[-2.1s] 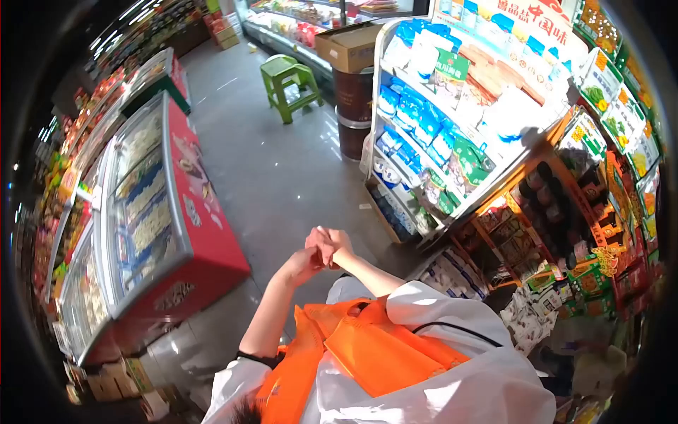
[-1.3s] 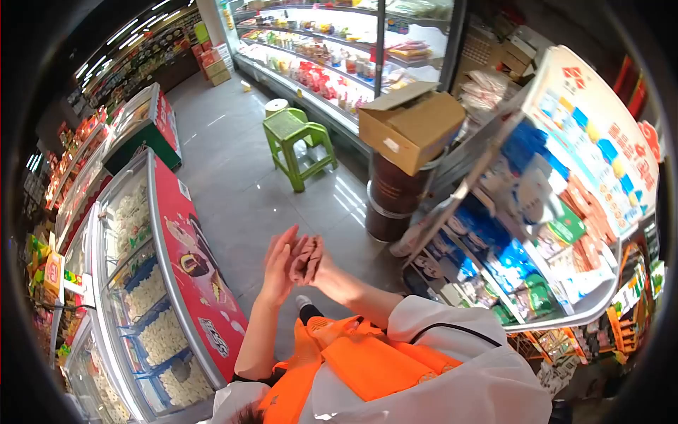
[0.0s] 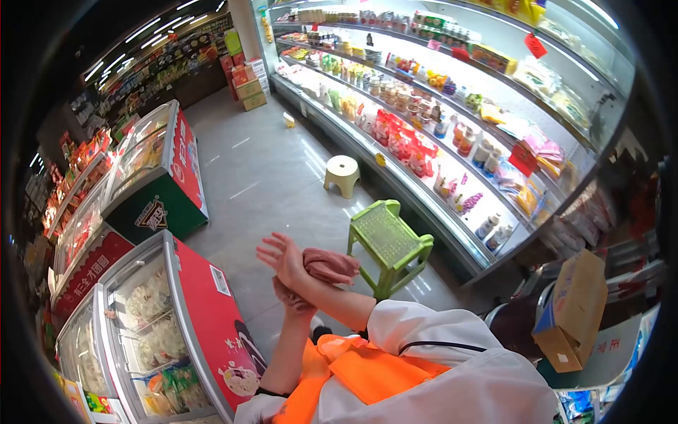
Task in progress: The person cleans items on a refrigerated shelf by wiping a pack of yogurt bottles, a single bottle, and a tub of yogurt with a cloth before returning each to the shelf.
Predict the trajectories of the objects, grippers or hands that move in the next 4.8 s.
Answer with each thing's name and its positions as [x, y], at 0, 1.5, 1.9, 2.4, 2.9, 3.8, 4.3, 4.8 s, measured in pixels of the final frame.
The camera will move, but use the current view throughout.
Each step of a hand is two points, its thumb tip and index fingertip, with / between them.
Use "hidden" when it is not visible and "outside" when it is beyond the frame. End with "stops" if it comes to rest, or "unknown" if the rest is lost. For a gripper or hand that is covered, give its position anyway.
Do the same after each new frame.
pink cloth: [326, 266] [261, 99] [285, 85] [306, 59] [320, 56] [324, 52] [321, 51] [314, 48]
left hand: [277, 270]/[293, 253] [254, 96]/[255, 96] [278, 86]/[281, 82] [304, 61]/[307, 61] [317, 51]/[317, 51] [312, 52]/[314, 52] [321, 43]/[325, 38] [322, 43]/[323, 41]
right hand: [283, 234]/[269, 233] [282, 94]/[283, 92] [296, 80]/[295, 80] [304, 58]/[307, 54] [316, 64]/[320, 61] [325, 51]/[325, 52] [322, 51]/[323, 51] [315, 48]/[316, 48]

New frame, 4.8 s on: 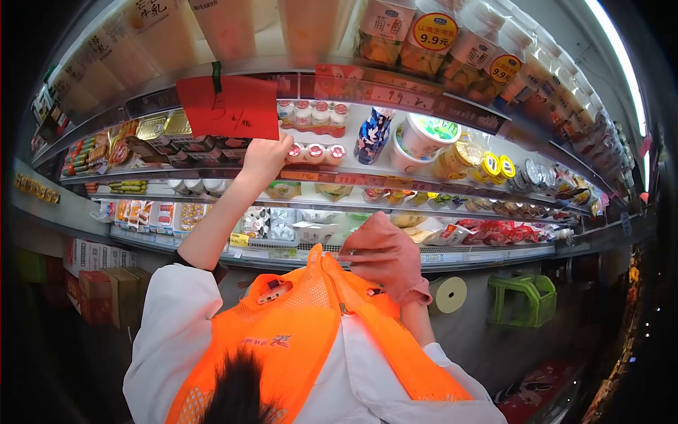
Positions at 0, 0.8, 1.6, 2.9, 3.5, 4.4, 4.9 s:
pink cloth: [388, 258] [358, 234] [393, 256] [404, 259] [386, 245] [392, 226] [383, 233]
red-wrapped pack of yogurt bottles: [308, 155] [307, 219] [322, 234] [338, 238] [350, 227] [357, 237] [344, 225]
left hand: [284, 155]/[285, 146] [301, 195]/[295, 180] [314, 200]/[309, 182] [320, 197]/[317, 179] [344, 244]/[337, 200] [342, 265]/[351, 221] [338, 248]/[341, 208]
right hand: [380, 249]/[378, 242] [332, 222]/[344, 202] [354, 238]/[358, 213] [366, 253]/[359, 219] [381, 198]/[368, 194] [360, 208]/[357, 198] [362, 204]/[373, 186]

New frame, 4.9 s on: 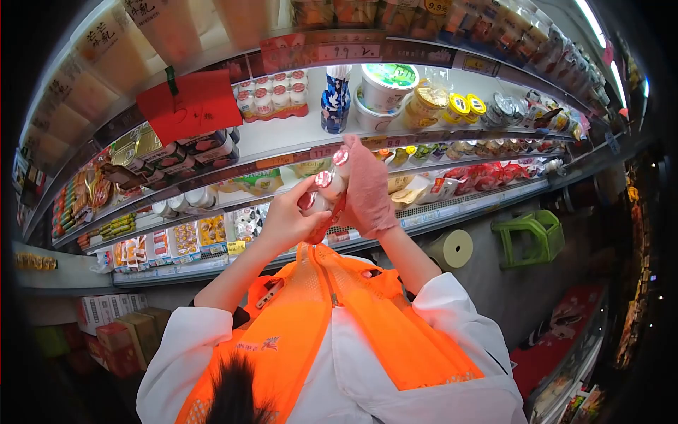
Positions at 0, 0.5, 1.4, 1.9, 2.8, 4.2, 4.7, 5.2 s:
pink cloth: [367, 189] [375, 178] [367, 187] [376, 214] [389, 237] [377, 282] [277, 358] [304, 346]
red-wrapped pack of yogurt bottles: [327, 193] [332, 188] [327, 162] [353, 199] [371, 181] [345, 326] [261, 355] [240, 333]
left hand: [327, 215]/[320, 175] [324, 202]/[319, 167] [299, 168]/[303, 155] [324, 188]/[347, 186] [386, 211]/[365, 179] [345, 372]/[321, 337] [287, 364]/[278, 344] [210, 348]/[214, 329]
right hand: [338, 165]/[345, 145] [349, 150]/[353, 143] [358, 152]/[344, 148] [373, 151]/[334, 147] [386, 194]/[375, 175] [357, 255]/[351, 267] [244, 346]/[233, 332] [261, 335]/[262, 302]

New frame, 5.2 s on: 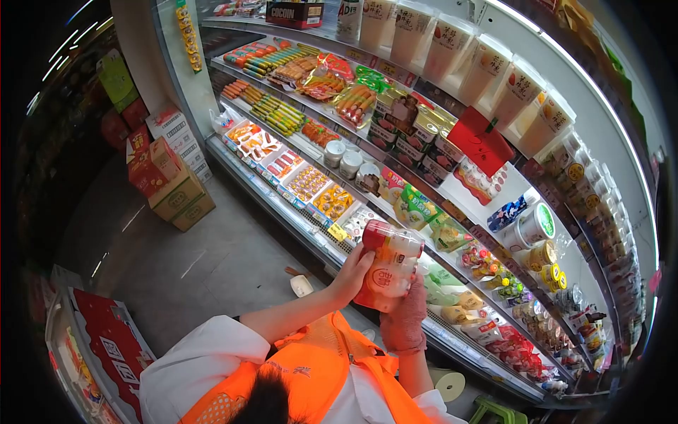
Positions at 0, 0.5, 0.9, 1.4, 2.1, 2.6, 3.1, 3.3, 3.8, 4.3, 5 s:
pink cloth: [406, 316] [414, 264] [383, 282] [395, 268] [377, 299] [391, 293] [382, 306] [383, 323] [409, 302] [397, 321] [397, 304]
red-wrapped pack of yogurt bottles: [388, 266] [387, 294] [357, 282] [360, 269] [367, 268] [373, 262] [367, 254] [379, 260] [382, 261] [374, 286] [369, 266]
left hand: [371, 250]/[380, 244] [380, 252]/[397, 255] [361, 248]/[368, 253] [359, 261]/[368, 250] [368, 288]/[366, 246] [362, 283]/[367, 261] [358, 253]/[364, 244] [355, 261]/[364, 240] [384, 265]/[374, 228] [379, 274]/[384, 256] [370, 247]/[369, 239]
right hand: [400, 281]/[406, 267] [425, 242]/[408, 220] [379, 243]/[383, 231] [402, 222]/[380, 219] [336, 287]/[343, 265] [391, 251]/[378, 257] [353, 278]/[363, 257] [372, 293]/[366, 269] [390, 280]/[402, 268] [414, 271]/[395, 263] [382, 278]/[391, 270]

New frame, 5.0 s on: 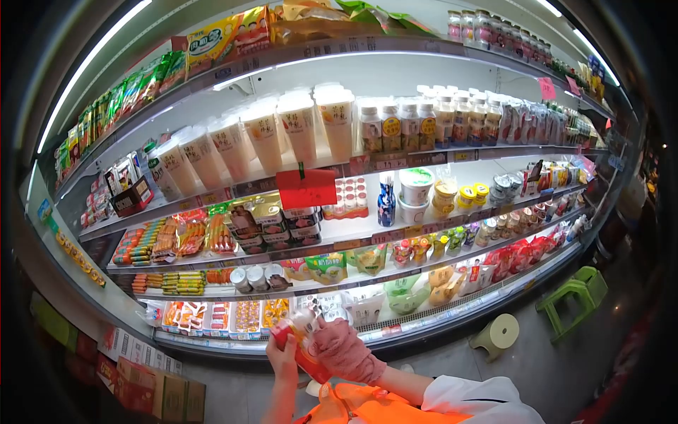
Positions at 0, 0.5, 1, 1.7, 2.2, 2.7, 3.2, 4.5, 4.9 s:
pink cloth: [345, 351] [416, 351] [452, 334] [462, 314] [481, 282] [469, 273] [456, 255] [474, 264] [425, 267]
red-wrapped pack of yogurt bottles: [302, 344] [320, 333] [370, 336] [378, 330] stops
red-wrapped pack of yogurt bottles: [345, 208] [345, 208] [345, 208] [345, 208] [345, 208] [349, 207] [348, 212] [368, 316] [359, 303]
left hand: [290, 333]/[287, 328] [298, 333]/[305, 335] [365, 336]/[360, 340] [376, 333]/[369, 335] [388, 293]/[385, 281] [345, 209]/[343, 196] [345, 217]/[345, 205] [364, 321]/[358, 303] [359, 307]/[350, 298]
right hand: [317, 345]/[317, 335] [397, 350]/[408, 344] [439, 331]/[439, 331] [454, 317]/[452, 312] [466, 284]/[464, 275] [457, 273]/[456, 263] [443, 254]/[443, 244] [450, 248]/[446, 241] [422, 267]/[421, 261]

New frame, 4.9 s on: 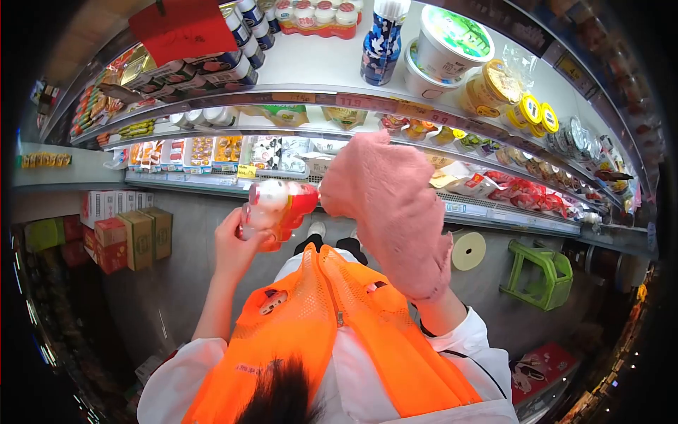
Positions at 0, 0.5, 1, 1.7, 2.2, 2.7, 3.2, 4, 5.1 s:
pink cloth: [390, 212] [337, 215] [316, 256] [353, 248] [315, 266] [296, 271] [294, 270] [289, 275] [313, 287]
red-wrapped pack of yogurt bottles: [278, 211] [276, 225] [244, 257] [195, 397] [278, 246] [271, 250] [269, 245] [264, 253] [287, 214]
left hand: [266, 231]/[256, 212] [277, 231]/[268, 204] [193, 286]/[166, 264] [165, 354]/[138, 346] [267, 258]/[265, 240] [261, 255]/[259, 241] [264, 254]/[256, 241] [266, 258]/[257, 250] [277, 280]/[253, 197]
right hand: [385, 209]/[390, 195] [320, 200]/[316, 175] [275, 238]/[273, 223] [324, 240]/[331, 238] [284, 241]/[280, 225] [268, 252]/[265, 237] [267, 249]/[264, 238] [261, 251]/[258, 241] [294, 242]/[308, 240]

